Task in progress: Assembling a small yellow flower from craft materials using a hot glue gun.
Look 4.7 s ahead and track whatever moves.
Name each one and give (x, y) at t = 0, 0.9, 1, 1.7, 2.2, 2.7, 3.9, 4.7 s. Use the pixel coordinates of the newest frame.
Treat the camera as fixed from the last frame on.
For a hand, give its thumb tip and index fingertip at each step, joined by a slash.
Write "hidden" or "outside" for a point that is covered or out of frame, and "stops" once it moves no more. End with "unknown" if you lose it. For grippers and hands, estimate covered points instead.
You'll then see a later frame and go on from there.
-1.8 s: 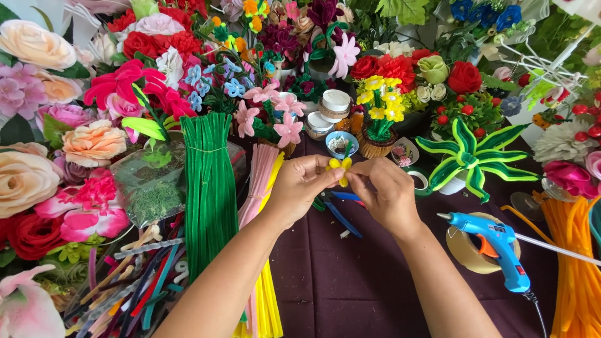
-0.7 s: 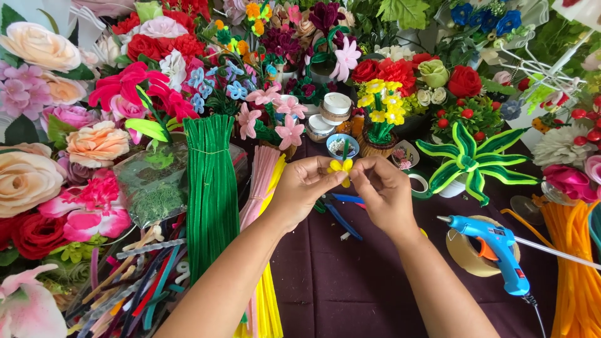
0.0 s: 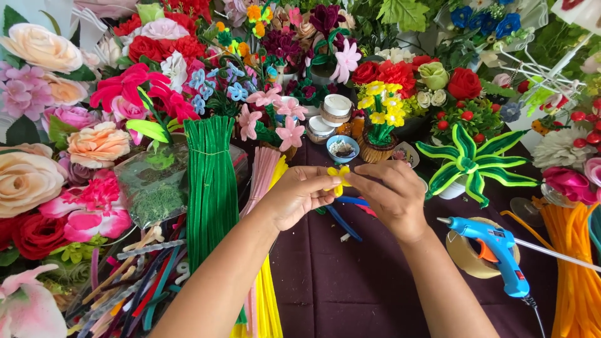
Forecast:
left hand: (340, 181)/(341, 178) (345, 176)/(343, 168) (343, 176)/(343, 167) (341, 171)/(343, 165) (341, 173)/(343, 165) (334, 183)/(335, 155) (346, 185)/(349, 178) (348, 186)/(348, 181)

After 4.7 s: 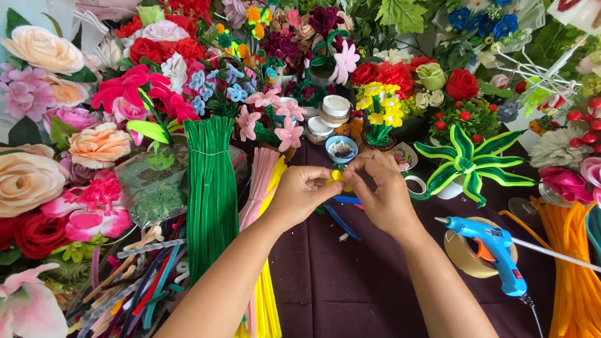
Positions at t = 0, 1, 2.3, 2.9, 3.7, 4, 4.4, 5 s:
small yellow pipe-cleaner flower with green stem: (339, 177) (341, 186) (340, 173) (337, 169) (338, 170) (339, 173) (334, 161) (335, 166)
left hand: (347, 186)/(347, 180) (343, 185)/(341, 183) (338, 177)/(339, 173) (341, 180)/(338, 174) (339, 178)/(337, 174) (342, 181)/(340, 172) (332, 168)/(329, 168) (338, 172)/(340, 163)

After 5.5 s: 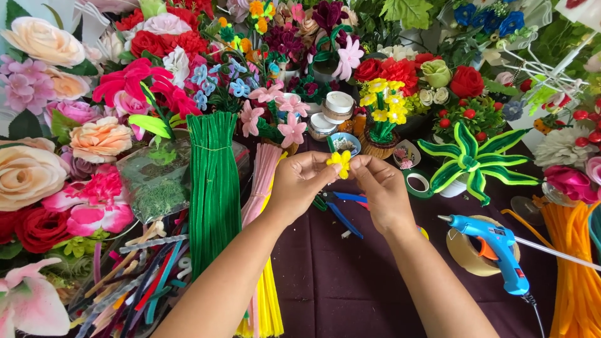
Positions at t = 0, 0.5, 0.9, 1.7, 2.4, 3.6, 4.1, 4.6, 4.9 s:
right hand: (351, 159)/(347, 168) (352, 164)/(352, 168) (354, 165)/(350, 168) (345, 169)/(342, 175) stops

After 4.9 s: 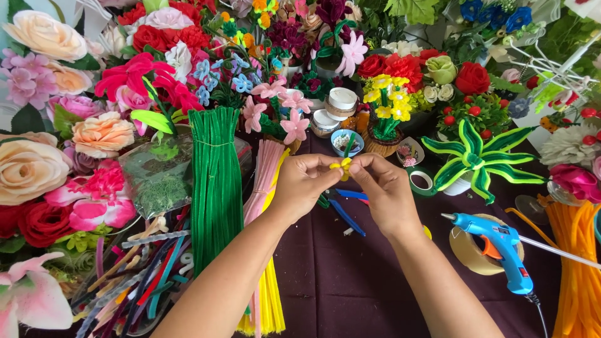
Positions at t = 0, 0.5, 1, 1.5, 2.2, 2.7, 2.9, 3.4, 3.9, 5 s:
right hand: (351, 165)/(348, 172) (357, 157)/(350, 161) (352, 164)/(351, 173) (360, 157)/(355, 163) (353, 164)/(349, 171) (351, 163)/(352, 162) (353, 165)/(350, 172) (357, 162)/(354, 163) (353, 158)/(350, 156) (354, 163)/(348, 164)

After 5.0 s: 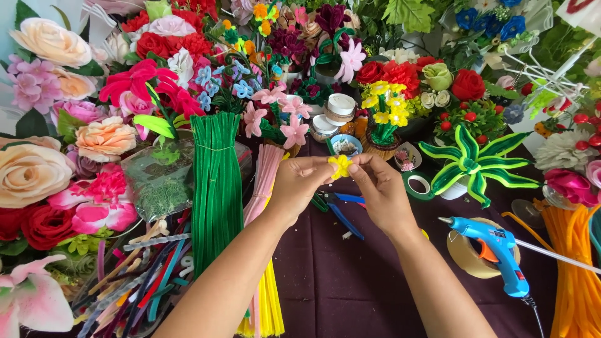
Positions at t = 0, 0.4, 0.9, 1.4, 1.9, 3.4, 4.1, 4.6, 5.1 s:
small yellow pipe-cleaner flower with green stem: (340, 166) (339, 165) (347, 173) (344, 163) (352, 185) (349, 200) (345, 195) (344, 190) (344, 178)
left hand: (336, 171)/(340, 161) (338, 171)/(342, 161) (343, 178)/(341, 172) (340, 170)/(337, 171) (343, 183)/(340, 180) (346, 196)/(342, 207) (342, 193)/(330, 207) (340, 195)/(337, 204) (336, 177)/(338, 174)
right hand: (352, 167)/(346, 168) (350, 166)/(345, 170) (355, 171)/(346, 173) (350, 168)/(356, 171) (342, 192)/(339, 176) (341, 209)/(337, 200) (340, 212)/(333, 187) (340, 206)/(337, 174) (338, 197)/(342, 163)

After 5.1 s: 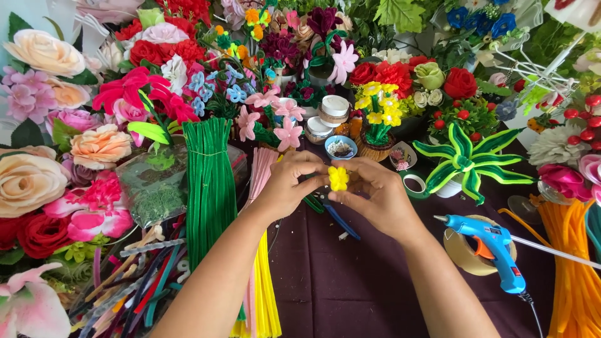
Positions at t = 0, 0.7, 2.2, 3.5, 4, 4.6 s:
small yellow pipe-cleaner flower with green stem: (338, 178) (332, 174) (333, 168) (333, 167) (335, 171) (331, 166)
left hand: (330, 178)/(332, 175) (334, 180)/(335, 170) (334, 174)/(336, 164) (331, 174)/(331, 152) (333, 176)/(336, 163) (328, 170)/(329, 159)
right hand: (332, 198)/(335, 164) (335, 172)/(337, 174) (342, 164)/(337, 164) (342, 170)/(340, 173) (345, 168)/(342, 176) (341, 168)/(336, 173)

